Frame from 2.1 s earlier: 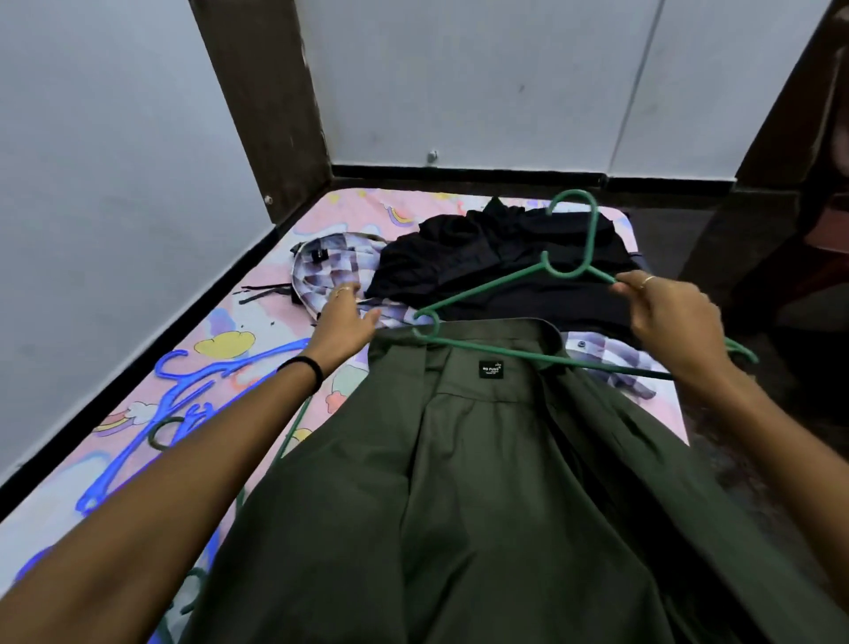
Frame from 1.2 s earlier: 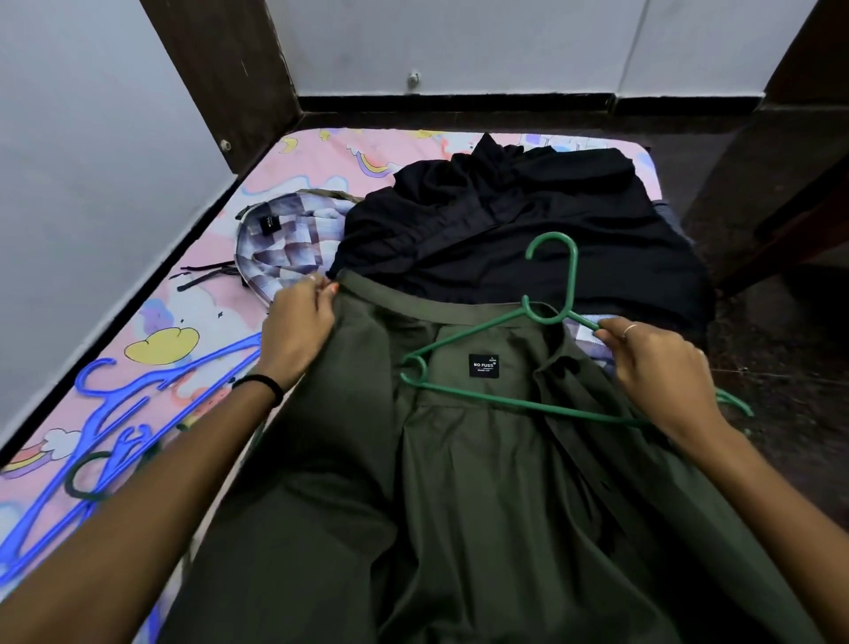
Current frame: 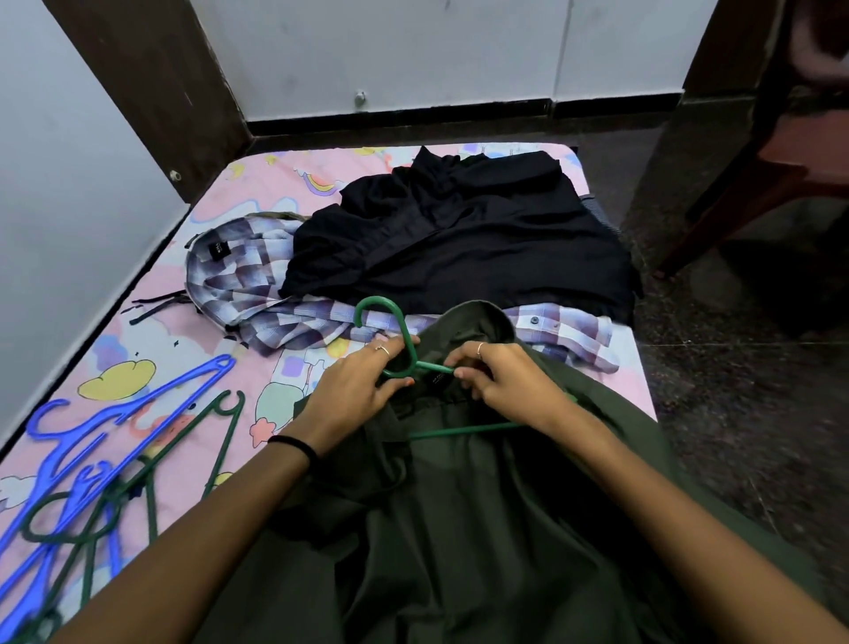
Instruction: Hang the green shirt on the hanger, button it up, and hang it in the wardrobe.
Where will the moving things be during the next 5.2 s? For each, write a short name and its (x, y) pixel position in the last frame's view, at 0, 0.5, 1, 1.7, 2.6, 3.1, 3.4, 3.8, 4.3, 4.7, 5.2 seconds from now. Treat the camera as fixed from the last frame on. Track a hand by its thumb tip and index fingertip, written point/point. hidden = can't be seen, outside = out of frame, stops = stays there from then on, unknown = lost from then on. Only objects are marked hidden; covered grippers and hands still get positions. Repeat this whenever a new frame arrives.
green plastic hanger: (402, 374) (388, 396) (386, 379) (443, 348) hidden hidden hidden hidden hidden hidden hidden
olive green button-up shirt: (458, 505) (464, 508) (487, 509) (589, 605) hidden hidden hidden hidden hidden hidden hidden
left hand: (412, 379)/(411, 345) (391, 403)/(387, 395) (393, 398)/(375, 390) (450, 374)/(414, 347) unknown
right hand: (458, 369)/(447, 368) (486, 348)/(507, 367) (589, 315)/(584, 315) outside unknown

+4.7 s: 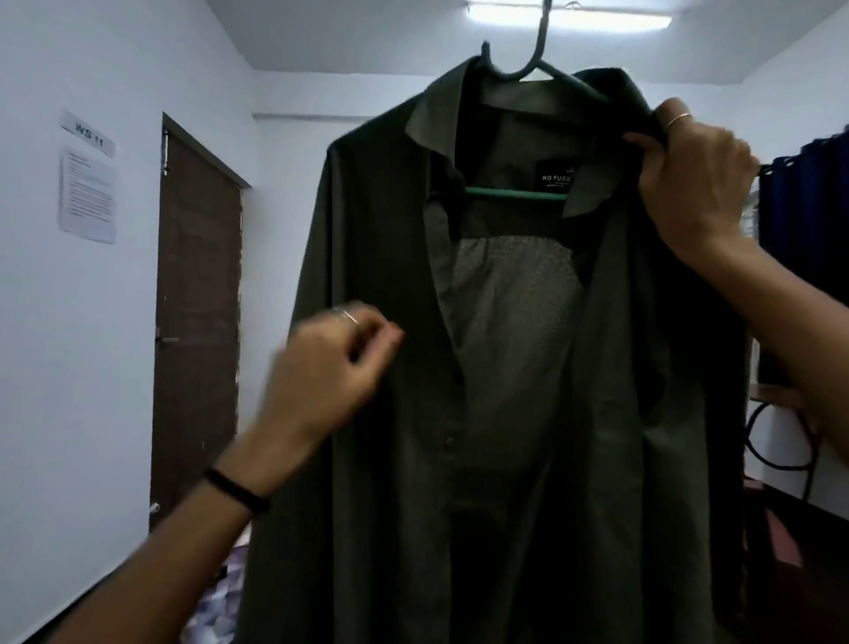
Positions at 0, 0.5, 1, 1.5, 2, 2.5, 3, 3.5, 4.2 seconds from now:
green plastic hanger: (515, 77) outside (384, 481) outside outside stops
olive green button-up shirt: (511, 372) (485, 195) outside outside outside outside outside outside outside
left hand: (402, 332)/(394, 329) outside (382, 603)/(365, 574) outside outside outside outside outside outside
right hand: (639, 127)/(664, 129) outside (478, 504)/(491, 512) outside outside outside outside outside outside

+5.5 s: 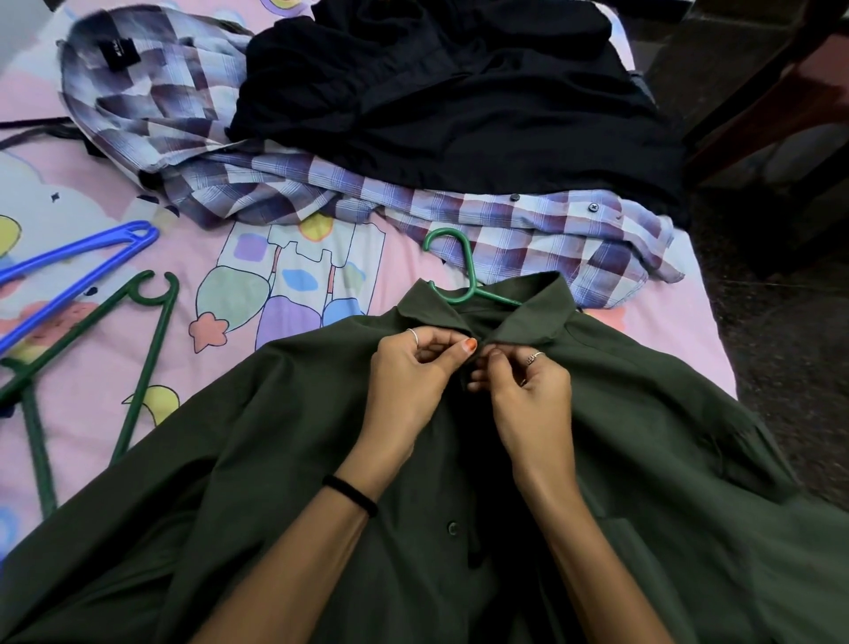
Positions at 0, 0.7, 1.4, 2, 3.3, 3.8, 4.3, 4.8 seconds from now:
olive green button-up shirt: (464, 485) (459, 484) (458, 486) (462, 491) (485, 567) (505, 573) (503, 582) (509, 574)
left hand: (469, 344)/(472, 341) (475, 351)/(475, 349) (461, 341)/(469, 342) (464, 344)/(463, 337) (469, 448)/(464, 430) (476, 467)/(492, 467) (490, 473)/(502, 473) (490, 471)/(501, 467)
right hand: (492, 353)/(473, 353) (474, 354)/(475, 361) (478, 359)/(476, 364) (476, 356)/(485, 362) (517, 456)/(524, 470) (528, 463)/(527, 462) (529, 483)/(514, 466) (514, 472)/(511, 487)

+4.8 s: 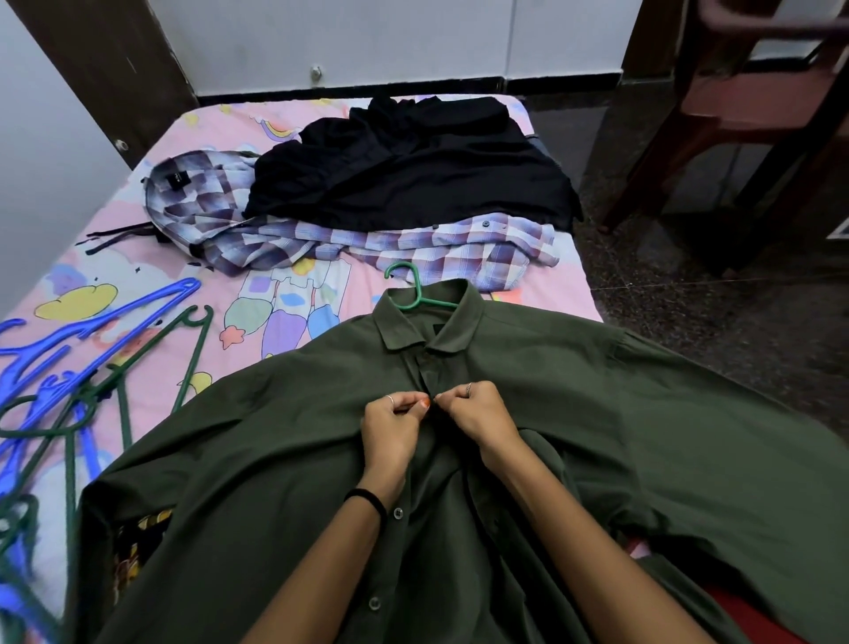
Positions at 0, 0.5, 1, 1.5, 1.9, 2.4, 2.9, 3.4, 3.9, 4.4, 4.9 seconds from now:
olive green button-up shirt: (438, 471) (434, 461) (434, 464) (430, 469) (435, 488) (431, 492) (439, 499) (440, 508) (444, 515) (446, 524) (445, 526)
left hand: (420, 402)/(425, 396) (415, 410)/(422, 404) (425, 399)/(419, 401) (416, 408)/(402, 404) (413, 401)/(413, 395) (405, 457)/(403, 455) (407, 466)/(404, 470) (434, 472)/(441, 462) (436, 479)/(443, 467) (440, 473)/(439, 460) (439, 482)/(446, 478)
right hand: (436, 400)/(432, 407) (431, 413)/(435, 412) (425, 407)/(429, 417) (424, 413)/(428, 414) (433, 404)/(439, 408) (442, 471)/(461, 439) (461, 463)/(467, 468) (443, 467)/(450, 465) (451, 467)/(452, 465) (458, 466)/(445, 469) (448, 477)/(448, 480)

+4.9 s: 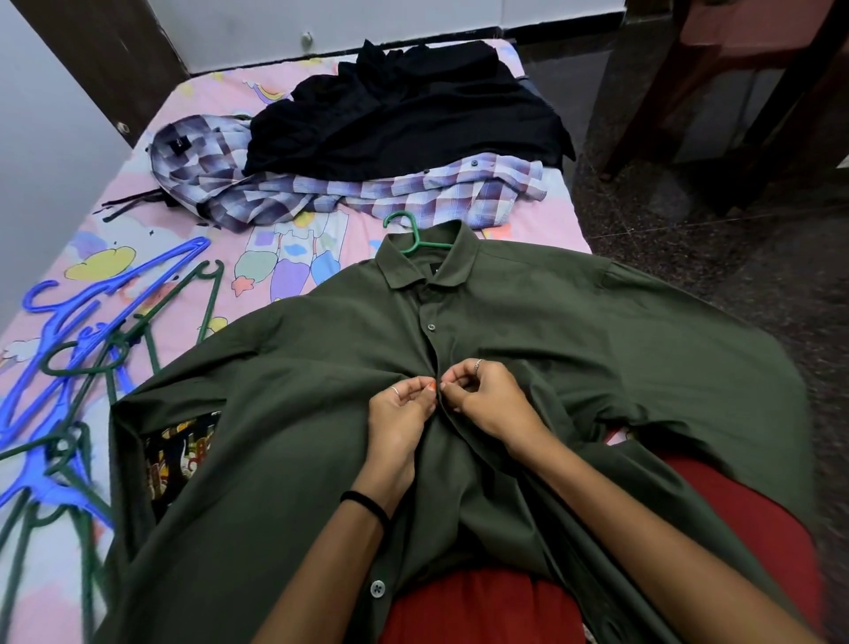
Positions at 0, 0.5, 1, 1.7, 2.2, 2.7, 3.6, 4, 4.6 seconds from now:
olive green button-up shirt: (440, 425) (439, 417) (443, 400) (456, 397) (458, 404) (453, 406) (454, 407) (462, 412) (464, 412)
left hand: (434, 390)/(439, 384) (432, 373)/(426, 376) (437, 327)/(429, 317) (443, 334)/(431, 328) (438, 391)/(418, 385) (435, 395)/(422, 399) (448, 374)/(445, 380) (464, 370)/(464, 378) (464, 367)/(467, 373)
right hand: (442, 385)/(442, 386) (439, 378)/(440, 381) (447, 332)/(463, 333) (488, 363)/(496, 366) (480, 382)/(481, 386) (477, 392)/(473, 386) (463, 361)/(468, 362) (471, 369)/(471, 364) (479, 355)/(469, 367)

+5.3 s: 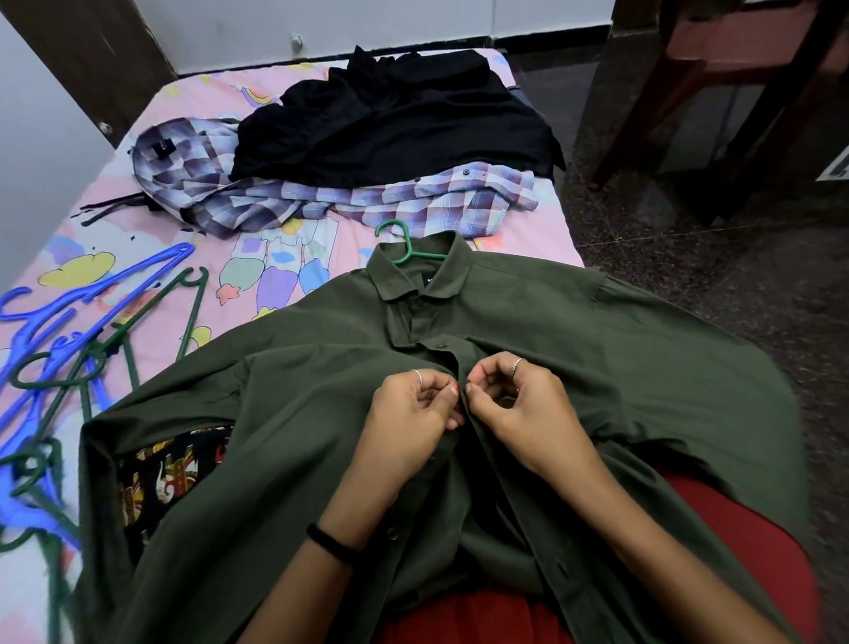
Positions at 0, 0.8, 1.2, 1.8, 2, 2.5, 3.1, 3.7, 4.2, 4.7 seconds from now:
olive green button-up shirt: (458, 432) (459, 429) (458, 428) (456, 421) (460, 416) (459, 419) (467, 419) (468, 416) (455, 392) (455, 382)
left hand: (449, 388)/(463, 393) (461, 368)/(473, 384) (462, 368)/(467, 390) (476, 330)/(475, 351) (466, 321)/(466, 342) (465, 380)/(442, 392) (461, 404)/(446, 401) (455, 407)/(448, 413) (456, 408)/(464, 407) (450, 400)/(463, 385)
right hand: (465, 388)/(467, 387) (470, 377)/(473, 377) (467, 375)/(472, 378) (476, 421)/(505, 393) (497, 384)/(505, 368) (501, 390)/(507, 397) (500, 398)/(507, 404) (499, 408)/(504, 408) (466, 410)/(476, 412) (460, 398)/(462, 394)

